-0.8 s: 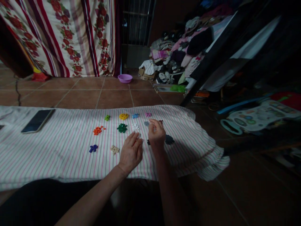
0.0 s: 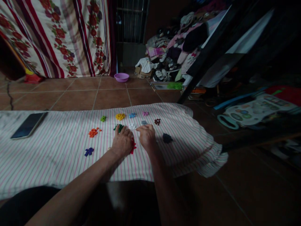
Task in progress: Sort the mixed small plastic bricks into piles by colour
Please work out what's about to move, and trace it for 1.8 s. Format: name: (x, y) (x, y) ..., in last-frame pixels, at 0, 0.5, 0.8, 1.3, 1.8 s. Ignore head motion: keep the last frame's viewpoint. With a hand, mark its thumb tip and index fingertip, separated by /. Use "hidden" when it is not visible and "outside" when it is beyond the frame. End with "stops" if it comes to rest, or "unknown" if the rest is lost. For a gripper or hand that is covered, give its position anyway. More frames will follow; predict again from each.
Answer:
left hand: (131, 139)/(133, 134) (128, 133)/(131, 130) (125, 127)/(128, 124) (131, 126)/(130, 129) (119, 125)/(122, 123)
right hand: (140, 130)/(135, 130) (145, 130)/(138, 126) (143, 129)/(138, 123) (141, 130)/(136, 125) (144, 127)/(139, 122)

